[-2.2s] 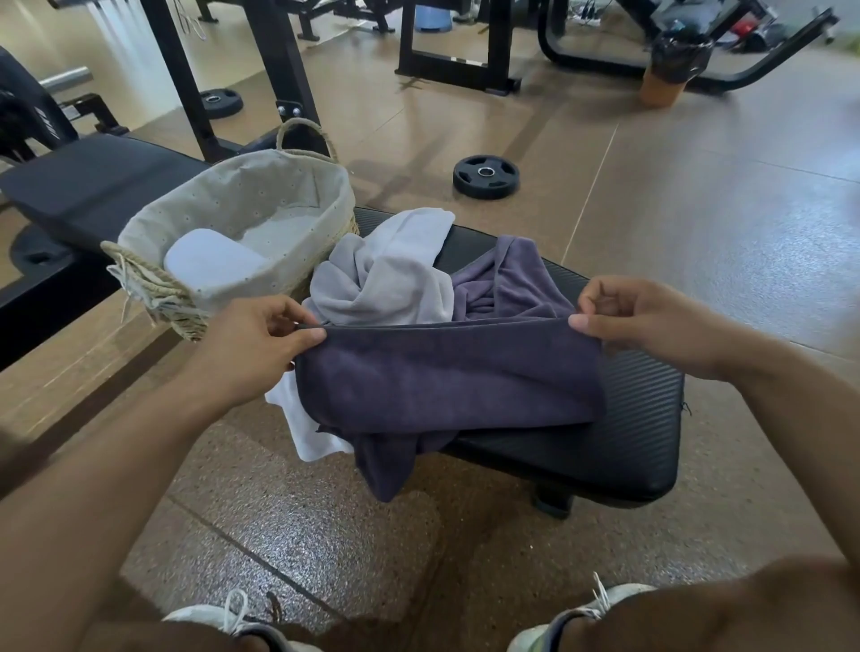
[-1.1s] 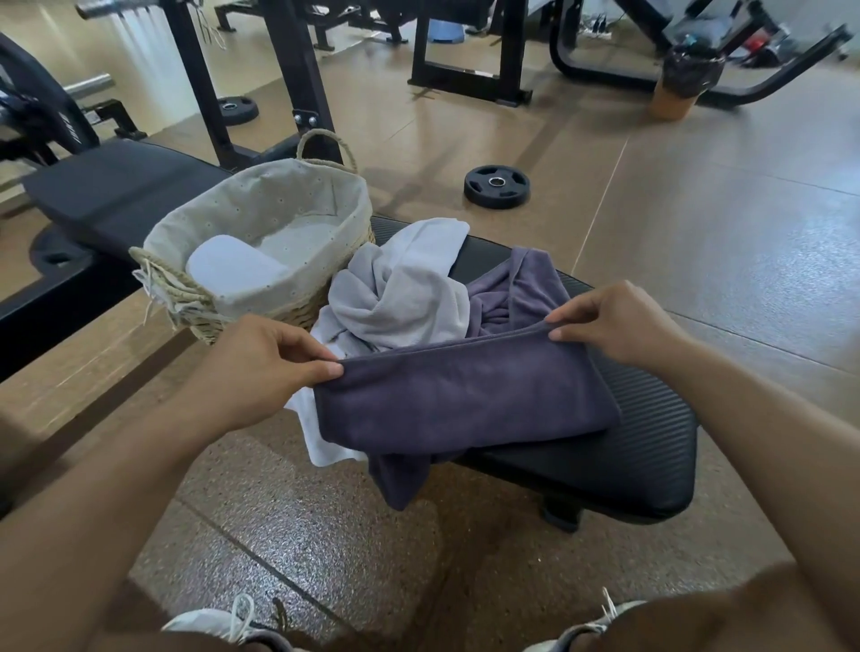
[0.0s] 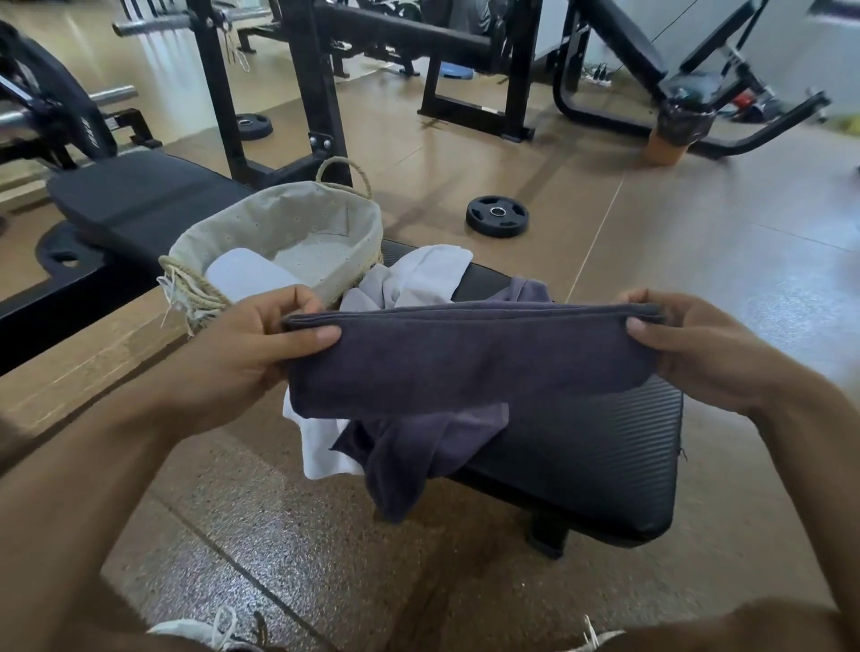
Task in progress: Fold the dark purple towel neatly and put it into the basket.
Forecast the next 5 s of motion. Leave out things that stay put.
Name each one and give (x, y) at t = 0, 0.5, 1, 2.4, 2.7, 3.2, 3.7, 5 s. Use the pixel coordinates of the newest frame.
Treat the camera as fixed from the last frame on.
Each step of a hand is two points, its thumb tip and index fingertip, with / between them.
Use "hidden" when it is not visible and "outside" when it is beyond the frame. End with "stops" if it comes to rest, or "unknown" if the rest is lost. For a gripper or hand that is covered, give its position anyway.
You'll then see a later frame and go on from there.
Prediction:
dark purple towel: (470, 359) (473, 401) (433, 402) (453, 446) (445, 456) (473, 424) (462, 421) (472, 418)
left hand: (344, 338)/(318, 334) (358, 340)/(368, 354) (403, 322)/(406, 331) (433, 347)/(450, 358) (474, 411)/(470, 346) (442, 437)/(458, 329) (440, 378)/(455, 332) (429, 393)/(446, 387)
right hand: (630, 329)/(612, 329) (586, 337)/(593, 352) (486, 363)/(489, 364) (456, 372)/(455, 363) (456, 362)/(460, 355) (478, 380)/(486, 357) (486, 410)/(474, 368) (481, 391)/(461, 338)

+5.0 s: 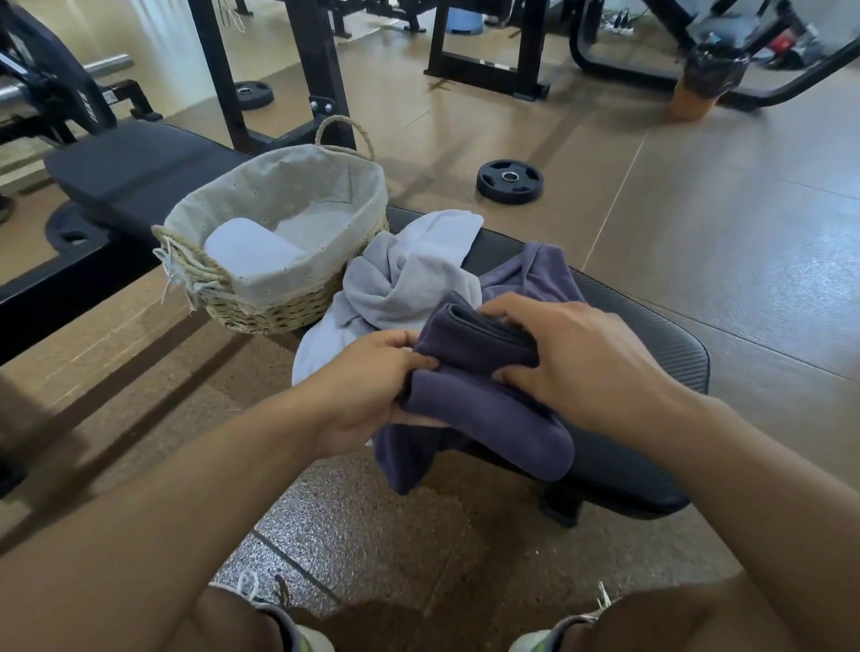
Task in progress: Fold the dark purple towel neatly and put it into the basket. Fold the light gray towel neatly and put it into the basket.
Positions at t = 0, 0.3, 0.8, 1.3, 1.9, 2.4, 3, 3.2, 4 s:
dark purple towel: (484, 390) (457, 378) (484, 389) (473, 394) (382, 312) (294, 198) (297, 228) (298, 232) (279, 233)
left hand: (437, 365)/(455, 358) (404, 356)/(438, 344) (464, 365)/(440, 339) (470, 334)/(437, 335) (247, 235)/(211, 204) (260, 251)/(189, 195) (261, 250)/(187, 192) (261, 251)/(186, 194) (267, 251)/(194, 196)
right hand: (492, 362)/(471, 306) (466, 431)/(446, 327) (497, 420)/(467, 343) (474, 372)/(446, 317) (392, 285)/(373, 247) (286, 162)/(295, 166) (304, 209)/(297, 210) (307, 218)/(303, 224) (294, 270)/(276, 239)

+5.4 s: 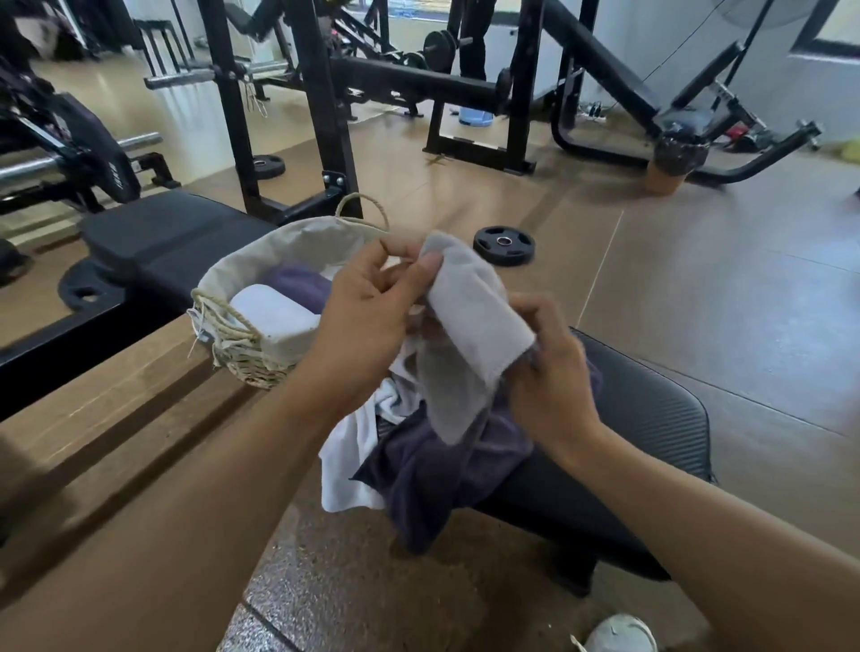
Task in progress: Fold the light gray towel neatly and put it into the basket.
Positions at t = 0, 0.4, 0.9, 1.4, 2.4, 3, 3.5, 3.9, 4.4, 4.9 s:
light gray towel: (464, 336) (483, 445) (514, 452) (516, 421) (522, 447) (536, 444) (541, 447) (542, 449) (547, 440) (553, 447)
left hand: (431, 253)/(431, 263) (464, 322)/(442, 324) (453, 366)/(454, 382) (391, 377)/(400, 378) (477, 376)/(466, 372) (518, 426)/(509, 404) (519, 426)/(533, 423) (525, 436)/(533, 420) (549, 460)/(554, 431) (527, 428)/(542, 423)
right hand: (497, 335)/(498, 312) (536, 369)/(537, 368) (556, 359)/(547, 349) (626, 350)/(601, 336) (556, 411)/(563, 371) (527, 451)/(529, 418) (537, 439)/(530, 430) (539, 436)/(539, 436) (543, 442)/(545, 446) (540, 448)/(543, 446)

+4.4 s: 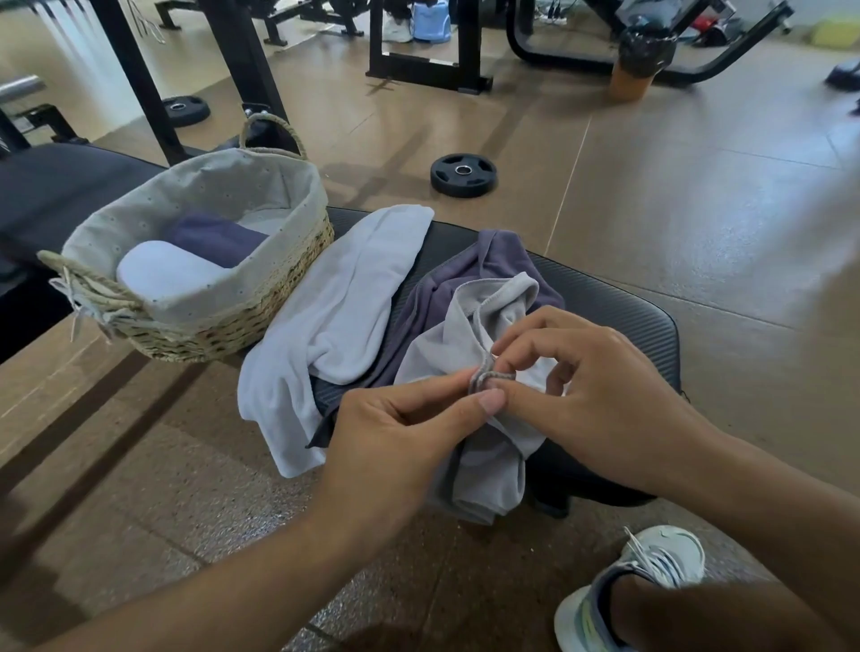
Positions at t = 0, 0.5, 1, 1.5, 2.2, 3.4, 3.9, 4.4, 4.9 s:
light gray towel: (473, 390) (480, 397) (401, 385) (357, 415) (382, 507) (426, 436) (477, 493) (494, 504) (474, 481)
left hand: (490, 408)/(497, 373) (465, 373)/(483, 365) (285, 263)/(312, 274) (209, 250)/(237, 255) (200, 390)/(217, 380) (370, 328)/(370, 345) (487, 405)/(491, 418) (504, 401)/(504, 422) (460, 377)/(465, 379)
right hand: (484, 388)/(489, 391) (481, 395)/(487, 391) (442, 477)/(482, 461) (518, 410)/(554, 417) (564, 461)/(557, 427) (509, 445)/(499, 429) (487, 443)/(502, 437) (494, 449)/(507, 431) (519, 476)/(518, 414)

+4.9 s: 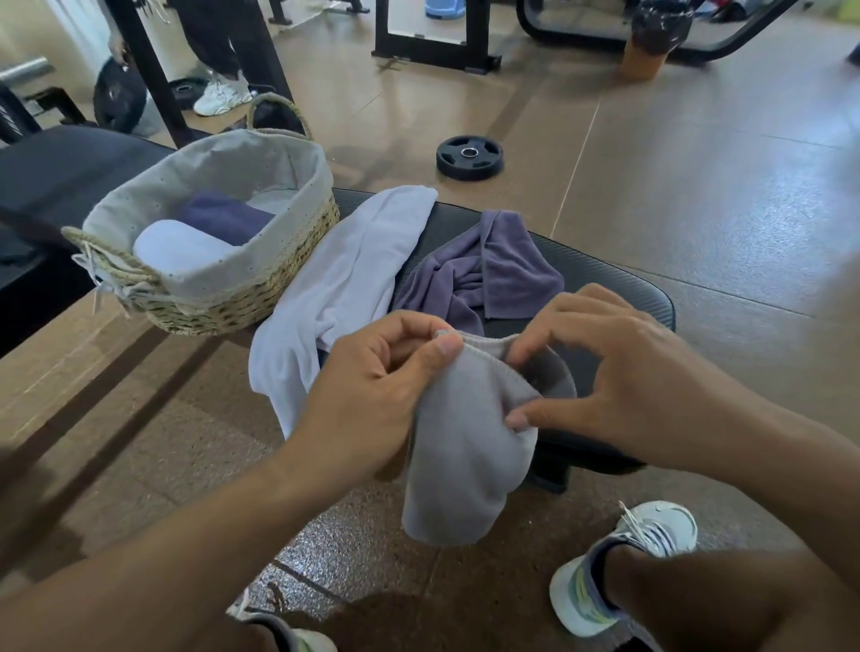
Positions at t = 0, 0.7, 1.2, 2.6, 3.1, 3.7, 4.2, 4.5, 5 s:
light gray towel: (468, 437) (473, 413) (434, 481) (447, 418) (479, 401) (467, 374) stops
left hand: (456, 342)/(461, 345) (407, 328)/(406, 336) (457, 367)/(425, 392) (400, 357)/(375, 310) (347, 320)/(334, 290) (332, 306)/(329, 310) (338, 323)/(326, 327) (330, 320)/(321, 325) (333, 303)/(326, 309)
right hand: (509, 432)/(510, 378) (536, 387)/(534, 331) (454, 591)/(462, 533) (490, 431)/(503, 411) (579, 395)/(570, 398) (572, 306)/(585, 301) (570, 316)/(578, 316) (576, 319)/(580, 321) (577, 318)/(584, 315)

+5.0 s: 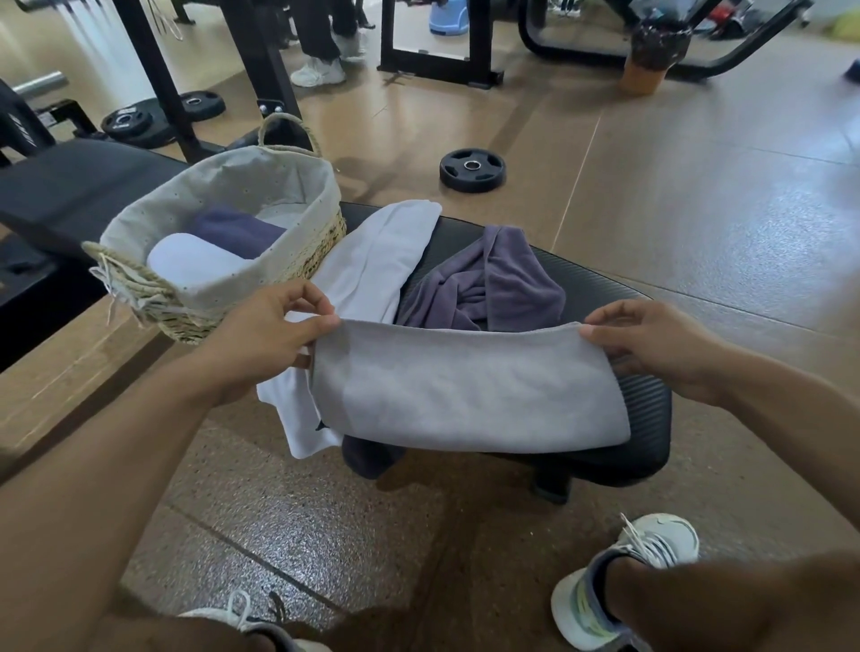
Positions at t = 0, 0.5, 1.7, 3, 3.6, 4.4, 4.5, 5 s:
light gray towel: (468, 387) (468, 387) (475, 381) (511, 387) (462, 388) (471, 365) (474, 368) (488, 366)
left hand: (340, 316)/(334, 321) (341, 322)/(336, 324) (351, 332)/(336, 325) (388, 321)/(370, 356) (417, 282)/(398, 317) (357, 284)/(337, 301) (357, 291)/(336, 304) (536, 480)/(510, 375)
right hand: (577, 332)/(584, 329) (574, 337)/(574, 339) (576, 325)/(596, 320) (597, 315)/(610, 336) (488, 329)/(511, 309) (578, 322)/(577, 310) (586, 333)/(579, 332) (590, 323)/(588, 333)

